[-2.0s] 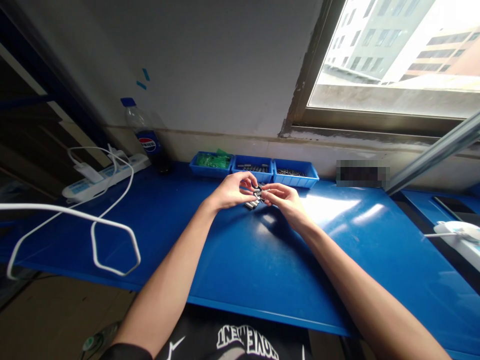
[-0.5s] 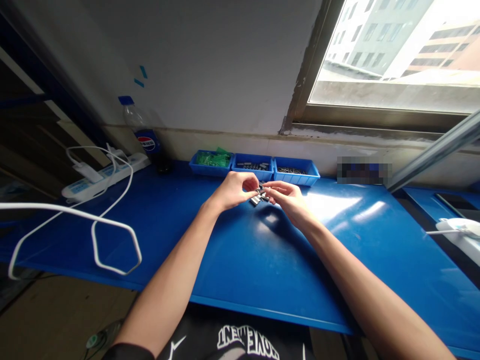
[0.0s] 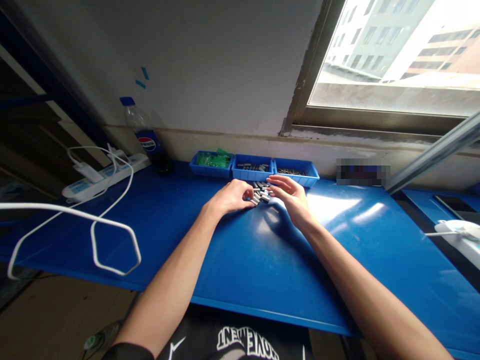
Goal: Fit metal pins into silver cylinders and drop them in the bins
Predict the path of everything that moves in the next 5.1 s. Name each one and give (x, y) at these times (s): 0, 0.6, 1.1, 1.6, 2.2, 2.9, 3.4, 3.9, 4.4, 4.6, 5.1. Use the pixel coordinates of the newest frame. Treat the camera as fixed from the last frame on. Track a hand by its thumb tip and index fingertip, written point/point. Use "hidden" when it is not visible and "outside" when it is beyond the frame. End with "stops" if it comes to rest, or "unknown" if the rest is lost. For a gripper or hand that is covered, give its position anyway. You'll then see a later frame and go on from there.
small silver cylinder: (253, 202) (261, 189) (261, 190) hidden hidden hidden hidden hidden hidden hidden hidden
left hand: (256, 205)/(253, 201) (260, 191)/(258, 190) (261, 192)/(259, 191) (255, 200)/(257, 198) (259, 189)/(260, 189) (260, 189)/(262, 188) (253, 197)/(259, 196) (259, 191)/(259, 189) (260, 187)/(262, 185) (261, 189)/(263, 185) (255, 198)/(260, 196)
right hand: (270, 186)/(270, 178) (265, 189)/(262, 188) (265, 192)/(262, 188) (271, 186)/(272, 170) (273, 187)/(271, 182) (268, 189)/(266, 184) (272, 187)/(274, 170) (273, 187)/(272, 181) (268, 189)/(266, 182) (266, 191)/(264, 185) (274, 186)/(276, 168)

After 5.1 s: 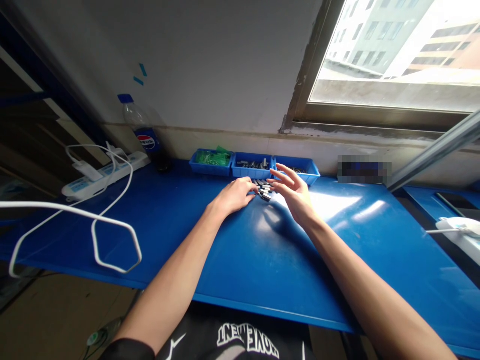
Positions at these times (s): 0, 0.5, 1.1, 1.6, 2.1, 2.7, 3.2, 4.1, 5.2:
small silver cylinder: hidden hidden hidden hidden (252, 188) (263, 183) hidden hidden hidden
left hand: (255, 196)/(260, 194) (257, 199)/(261, 194) (260, 190)/(260, 188) (261, 191)/(261, 187) (251, 192)/(254, 191) (262, 185)/(263, 172) (261, 190)/(264, 187) (264, 200)/(267, 200) (270, 190)/(267, 182)
right hand: (274, 184)/(277, 166) (284, 181)/(282, 172) (280, 182)/(277, 177) (267, 188)/(265, 186) (281, 180)/(283, 173) (275, 181)/(271, 179) (271, 185)/(272, 184) (282, 181)/(280, 173) (269, 190)/(266, 185)

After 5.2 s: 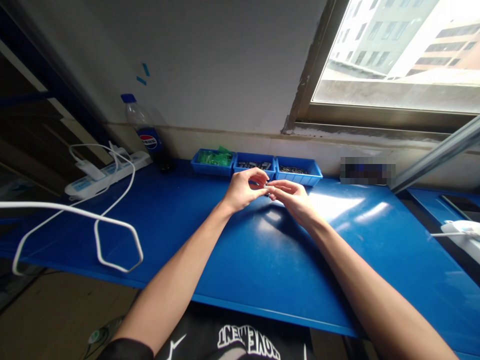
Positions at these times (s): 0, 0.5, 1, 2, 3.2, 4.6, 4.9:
left hand: (272, 190)/(269, 183) (262, 196)/(272, 192) (263, 194)/(262, 194) (264, 193)/(268, 190) (276, 176)/(274, 174) (248, 188)/(262, 186) (247, 187)/(256, 185)
right hand: (270, 190)/(268, 185) (281, 181)/(285, 162) (282, 183)/(281, 176) (273, 174)/(272, 169) (283, 166)/(278, 166) (267, 152)/(266, 152) (267, 157)/(265, 159)

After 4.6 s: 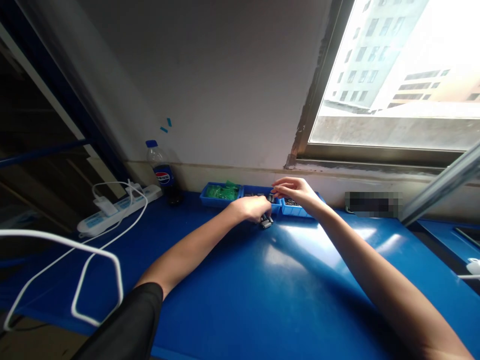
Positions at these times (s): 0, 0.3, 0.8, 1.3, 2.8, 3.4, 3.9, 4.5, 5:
small silver cylinder: hidden hidden hidden (256, 223) (268, 206) (271, 205) hidden hidden hidden
left hand: (257, 222)/(270, 219) (256, 220)/(264, 218) (252, 222)/(259, 220) (264, 219)/(263, 217) (268, 210)/(266, 206) (273, 208)/(268, 203) (263, 220)/(270, 221) (254, 221)/(258, 223) (270, 209)/(271, 205)
right hand: (274, 188)/(273, 187) (274, 193)/(272, 194) (282, 196)/(279, 196) (285, 193)/(283, 194) (282, 200)/(278, 197) (276, 206)/(272, 203) (281, 195)/(278, 188) (280, 197)/(278, 196) (279, 204)/(275, 200)

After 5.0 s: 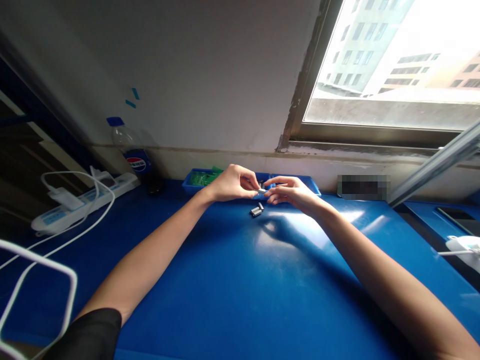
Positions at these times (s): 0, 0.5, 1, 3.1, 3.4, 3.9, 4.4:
left hand: (259, 196)/(260, 191) (261, 196)/(258, 189) (257, 218)/(264, 211) unknown
right hand: (269, 190)/(265, 186) (267, 193)/(265, 189) (272, 179)/(271, 177) (273, 178)/(270, 172) (274, 180)/(271, 176) (273, 193)/(267, 185) (267, 197)/(264, 195)

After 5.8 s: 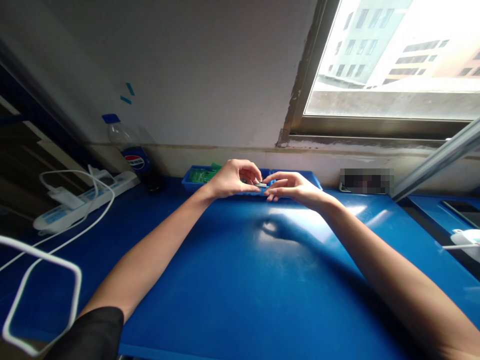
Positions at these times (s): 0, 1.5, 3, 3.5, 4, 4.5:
left hand: (264, 193)/(261, 182) (254, 214)/(251, 215) (250, 219)/(247, 222) stops
right hand: (272, 192)/(263, 184) (265, 189)/(268, 194) (267, 211)/(277, 221) stops

